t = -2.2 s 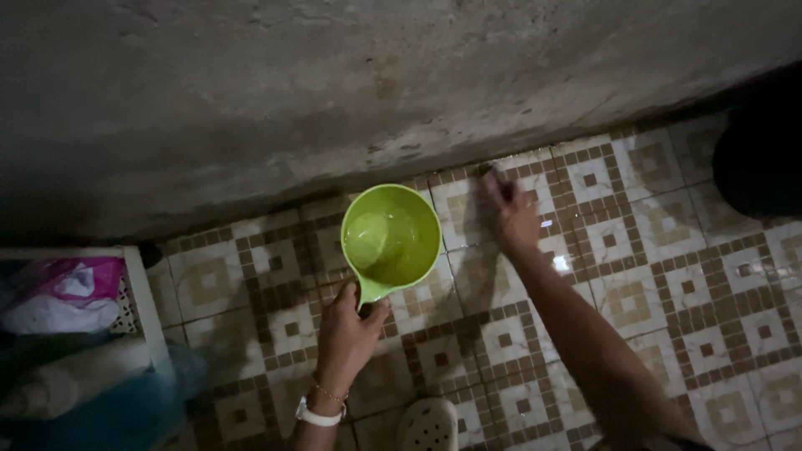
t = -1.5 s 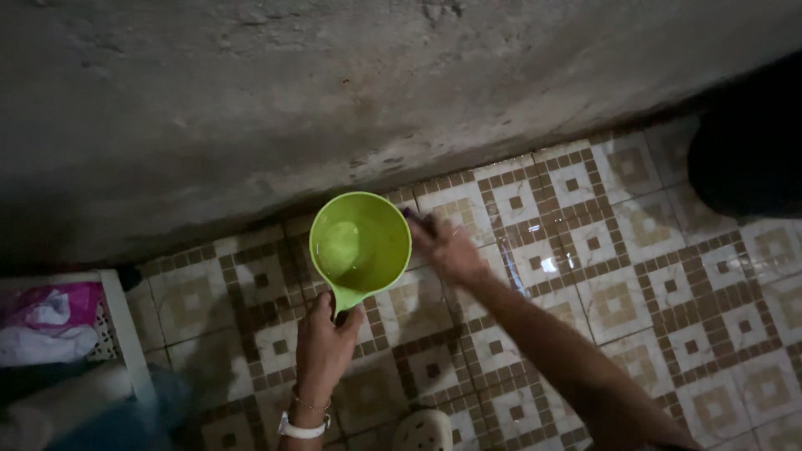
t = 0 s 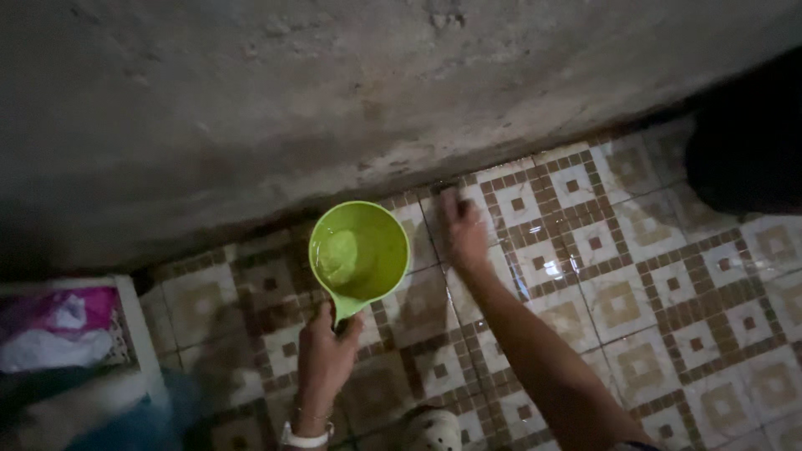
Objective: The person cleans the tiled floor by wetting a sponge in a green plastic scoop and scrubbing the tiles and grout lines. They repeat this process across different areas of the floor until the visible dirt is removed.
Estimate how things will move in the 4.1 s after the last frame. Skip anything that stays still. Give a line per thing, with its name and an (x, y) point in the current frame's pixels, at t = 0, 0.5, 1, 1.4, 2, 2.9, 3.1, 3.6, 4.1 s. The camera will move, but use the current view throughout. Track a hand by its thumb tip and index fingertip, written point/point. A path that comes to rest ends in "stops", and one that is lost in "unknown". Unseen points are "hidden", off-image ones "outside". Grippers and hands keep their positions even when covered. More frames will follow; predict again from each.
green plastic scoop: (358, 253) (364, 254) (366, 251) (372, 251) (372, 237) (422, 234) (421, 242) (396, 252) (401, 249)
small dark scrubbing sponge: (451, 200) (432, 256) (436, 252) (437, 270) (454, 186) (430, 274) (424, 296) (442, 328) (466, 331)
left hand: (357, 314)/(351, 311) (362, 311)/(350, 310) (364, 310)/(353, 306) (369, 309)/(358, 308) (365, 303)/(352, 286) (382, 299)/(382, 268) (388, 301)/(384, 274) (371, 314)/(362, 307) (380, 316)/(374, 306)
right hand: (438, 226)/(444, 190) (433, 271)/(413, 256) (430, 256)/(426, 253) (433, 276)/(430, 263) (461, 215)/(452, 185) (435, 270)/(432, 255) (418, 312)/(416, 292) (444, 326)/(445, 300) (468, 339)/(460, 325)

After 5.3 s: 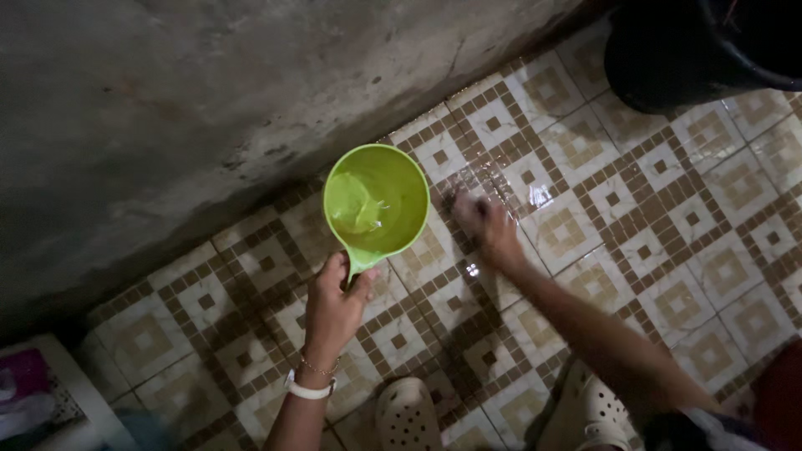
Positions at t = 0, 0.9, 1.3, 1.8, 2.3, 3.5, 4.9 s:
green plastic scoop: (376, 203) (374, 205) (371, 206) (368, 208) (369, 208) (364, 211) (355, 204)
small dark scrubbing sponge: (465, 204) (472, 246) (471, 210) (462, 242) (453, 255) (475, 211) (458, 256)
right hand: (474, 223)/(476, 205) (488, 250)/(489, 236) (480, 225)/(481, 225) (473, 265)/(458, 238) (467, 266)/(441, 257) (489, 228)/(463, 213) (474, 257)/(448, 258)

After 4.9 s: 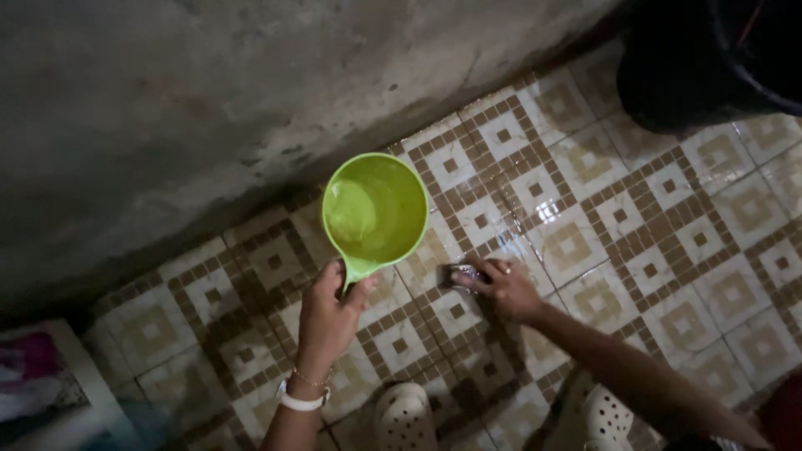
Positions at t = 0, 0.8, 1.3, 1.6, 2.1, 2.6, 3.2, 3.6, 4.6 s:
green plastic scoop: (375, 212) (384, 213) (398, 225) (401, 224) (402, 226) (391, 217) (391, 208) (401, 207) (420, 186)
small dark scrubbing sponge: (464, 274) (458, 225) (471, 262) (509, 206) (503, 206) (485, 205) (458, 244) (461, 215) (438, 256)
left hand: (373, 278)/(366, 271) (376, 283)/(372, 276) (387, 289)/(381, 278) (390, 290)/(383, 281) (396, 291)/(386, 279) (388, 283)/(375, 270) (383, 274)/(375, 261) (392, 267)/(381, 253) (411, 257)/(398, 238)
right hand: (479, 278)/(454, 275) (474, 228)/(470, 220) (474, 268)/(485, 259) (499, 231)/(506, 206) (510, 223)/(517, 204) (499, 211)/(496, 209) (483, 264)/(456, 244) (468, 218)/(453, 200) (454, 250)/(436, 247)

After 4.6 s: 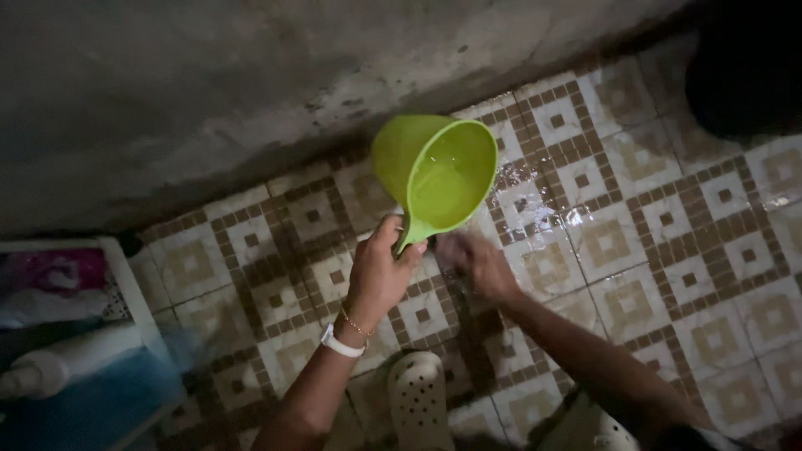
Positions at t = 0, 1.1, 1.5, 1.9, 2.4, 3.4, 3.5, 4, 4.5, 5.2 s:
green plastic scoop: (439, 174) (430, 189) (427, 185) (427, 181) (428, 183) (417, 182) (417, 179) (424, 188) (416, 188) (416, 179)
small dark scrubbing sponge: (451, 249) (483, 240) (480, 237) (474, 288) (476, 258) (458, 227) (457, 224) (462, 266) (462, 286) (474, 281)
left hand: (423, 244)/(412, 224) (414, 252)/(413, 244) (414, 247)/(414, 243) (413, 248)/(414, 241) (415, 244)/(414, 237) (409, 247)/(409, 243) (408, 245)/(407, 242) (412, 248)/(405, 243) (406, 247)/(396, 235) (406, 243)/(396, 232)
right hand: (467, 244)/(450, 240) (505, 229)/(488, 228) (494, 231)/(480, 227) (485, 286)/(472, 275) (500, 248)/(472, 245) (453, 222)/(444, 207) (461, 226)/(460, 216) (490, 267)/(460, 249) (477, 303)/(454, 287) (500, 266)/(472, 253)

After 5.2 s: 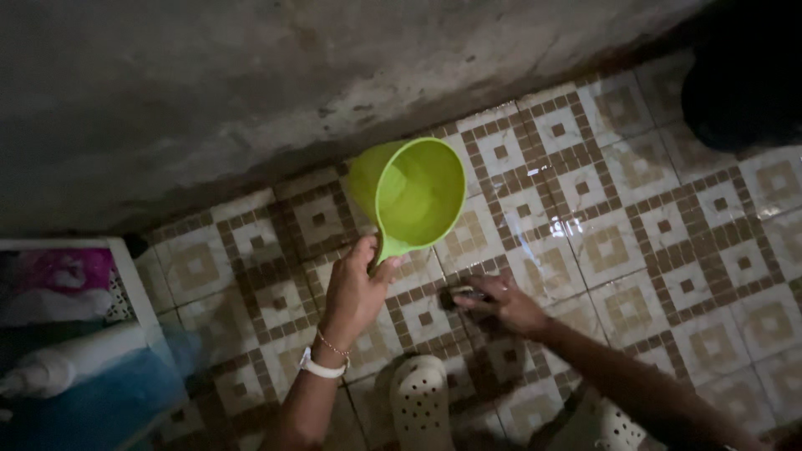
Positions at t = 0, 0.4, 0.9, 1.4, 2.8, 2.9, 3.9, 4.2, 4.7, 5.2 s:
green plastic scoop: (412, 193) (421, 199) (417, 200) (418, 205) (473, 209) (477, 207) (460, 220) (455, 221) (447, 219) (477, 228)
small dark scrubbing sponge: (462, 297) (462, 279) (457, 272) (469, 245) (454, 295) (488, 269) (516, 231) (456, 282) (475, 268) (472, 282)
left hand: (397, 255)/(388, 244) (404, 260)/(394, 249) (402, 262)/(391, 249) (404, 267)/(394, 255) (440, 268)/(427, 249) (440, 268)/(428, 245) (426, 283)/(418, 266) (422, 282)/(414, 267) (417, 279)/(404, 264) (429, 286)/(424, 258)
right hand: (489, 284)/(462, 269) (476, 281)/(469, 258) (474, 289)/(453, 265) (481, 254)/(467, 242) (451, 299)/(458, 281) (479, 247)/(487, 231) (490, 250)/(499, 232) (456, 289)/(454, 286) (480, 267)/(475, 258) (456, 293)/(458, 272)

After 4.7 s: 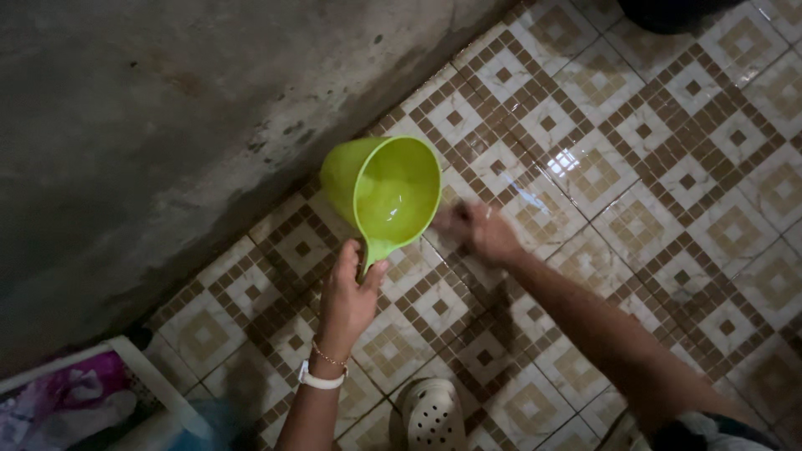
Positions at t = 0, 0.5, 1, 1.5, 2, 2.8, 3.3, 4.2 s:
green plastic scoop: (387, 193) (418, 186) (428, 169) (451, 194) (457, 205) (451, 206) (443, 203) (454, 210)
small dark scrubbing sponge: (451, 220) (459, 234) (460, 228) (488, 322) (502, 301) (502, 325) (500, 313) (513, 315)
left hand: (386, 261)/(371, 252) (400, 260)/(386, 238) (411, 251)/(401, 222) (439, 261)/(433, 260) (447, 274)/(436, 269) (443, 273)/(432, 266) (441, 273)/(430, 268) (443, 279)/(433, 272)
right hand: (453, 218)/(449, 212) (449, 252)/(443, 232) (468, 243)/(459, 227) (491, 329)/(472, 325) (510, 310)/(504, 285) (508, 324)/(491, 301) (527, 347)/(490, 317) (517, 321)/(515, 298)

